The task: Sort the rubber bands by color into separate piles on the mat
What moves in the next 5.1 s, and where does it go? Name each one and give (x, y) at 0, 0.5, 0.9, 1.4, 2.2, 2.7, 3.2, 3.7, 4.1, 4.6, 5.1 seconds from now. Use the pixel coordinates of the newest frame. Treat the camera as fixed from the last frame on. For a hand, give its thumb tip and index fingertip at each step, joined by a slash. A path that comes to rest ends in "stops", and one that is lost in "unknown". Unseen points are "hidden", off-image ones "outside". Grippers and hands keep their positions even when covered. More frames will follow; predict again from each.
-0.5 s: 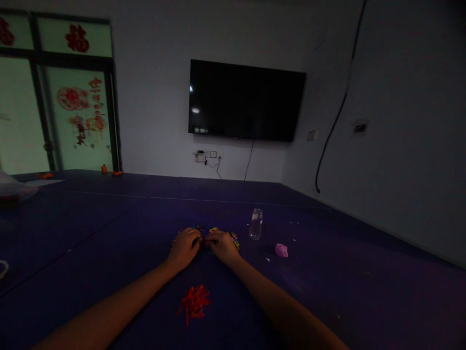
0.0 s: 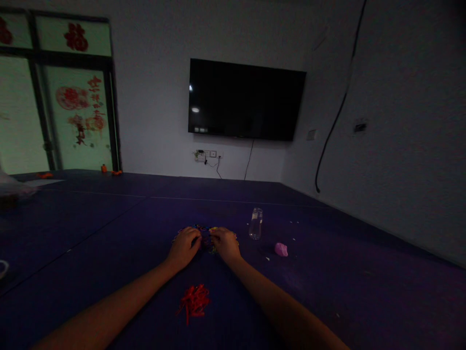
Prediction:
red rubber band: hidden hidden hidden hidden (204, 238) (201, 240) (203, 240) (200, 250) (193, 289) hidden hidden
right hand: (214, 238)/(206, 236) (209, 245)/(203, 245) (213, 244)/(202, 243) (215, 242)/(207, 239) (209, 240)/(198, 241) (204, 244)/(198, 245) (206, 241)/(199, 242) (204, 253)/(196, 258) (201, 293)/(186, 300) (207, 292)/(189, 297) (221, 255)/(207, 248)

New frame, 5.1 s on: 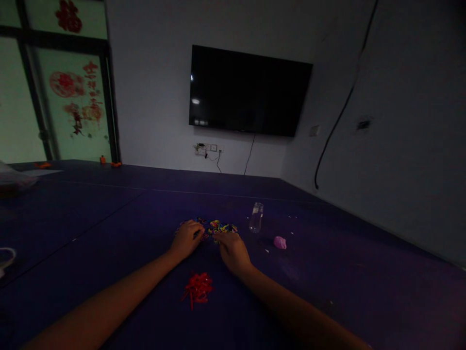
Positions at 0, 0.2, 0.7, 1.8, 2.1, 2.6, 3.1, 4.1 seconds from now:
right hand: (222, 246)/(209, 240) (224, 230)/(216, 228) (217, 229)/(212, 227) stops

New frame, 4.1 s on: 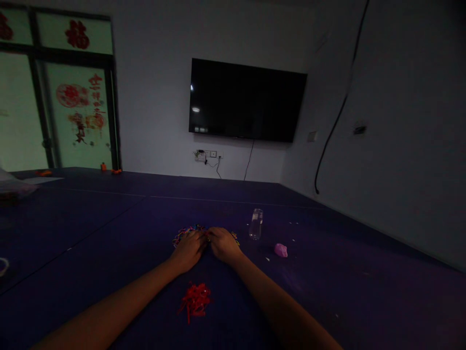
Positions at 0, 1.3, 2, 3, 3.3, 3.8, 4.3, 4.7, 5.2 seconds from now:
left hand: (205, 245)/(212, 240) (200, 242)/(203, 237) (201, 243)/(204, 239) (202, 244)/(204, 242) (203, 243)/(207, 229) (201, 240)/(205, 237) (199, 240)/(201, 243) (200, 240)/(198, 248) (203, 241)/(202, 248)
right hand: (211, 242)/(205, 240) (225, 232)/(218, 232) (224, 233)/(220, 235) (224, 232)/(214, 229) (208, 237)/(203, 237) (203, 240)/(198, 241) (203, 239)/(198, 238) (204, 239)/(198, 237) (226, 232)/(219, 224)

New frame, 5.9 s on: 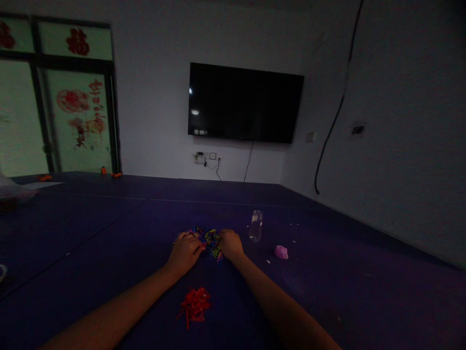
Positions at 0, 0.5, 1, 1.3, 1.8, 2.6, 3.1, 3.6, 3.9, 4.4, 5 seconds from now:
right hand: (223, 241)/(218, 239) (220, 239)/(209, 236) (218, 238)/(208, 236) (209, 244)/(198, 239) (208, 245)/(196, 235) (214, 233)/(209, 231) (209, 240)/(207, 237) (210, 239)/(208, 241) (212, 234)/(209, 240) (222, 225)/(213, 239) (211, 226)/(204, 244)

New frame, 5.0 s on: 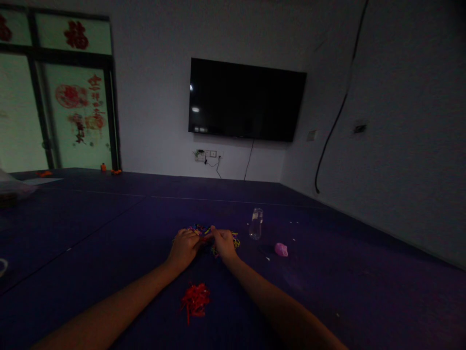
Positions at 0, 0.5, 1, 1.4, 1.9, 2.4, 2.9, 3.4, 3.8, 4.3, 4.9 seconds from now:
small bunch of red rubber bands: (202, 239) (208, 252) (199, 279) (197, 277) hidden hidden hidden hidden hidden hidden hidden
red rubber band: hidden hidden hidden hidden hidden hidden hidden hidden hidden (192, 236) (172, 232)
left hand: (201, 241)/(200, 248) (212, 253)/(208, 258) (193, 290)/(196, 288) (190, 288)/(195, 285) (197, 289)/(200, 286) (187, 228)/(185, 231) (175, 237)/(185, 236) (182, 234)/(188, 233) (192, 240)/(199, 240) (190, 239)/(196, 240) (172, 232)/(175, 231)
right hand: (211, 224)/(204, 241) (233, 219)/(224, 232) (227, 220)/(221, 234) (227, 220)/(221, 234) (225, 220)/(220, 235) (224, 220)/(219, 234) (215, 227)/(216, 240) (195, 247)/(195, 249) (198, 245)/(193, 240) (198, 245)/(194, 243) (200, 242)/(197, 242)

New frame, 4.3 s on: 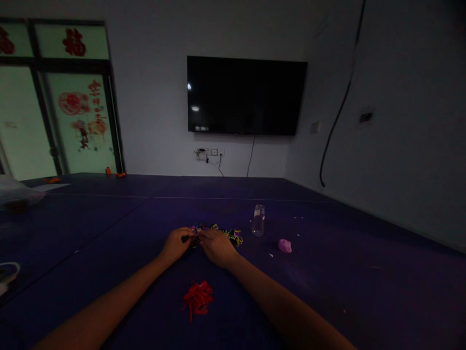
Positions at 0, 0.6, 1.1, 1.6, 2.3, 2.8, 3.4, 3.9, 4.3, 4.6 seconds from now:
red rubber band: (195, 234) (175, 231) (176, 232) (177, 232) (178, 231) (189, 231) (197, 235) hidden hidden hidden
left hand: (193, 238)/(199, 238) (176, 231)/(179, 231) (174, 235)/(181, 231) unknown

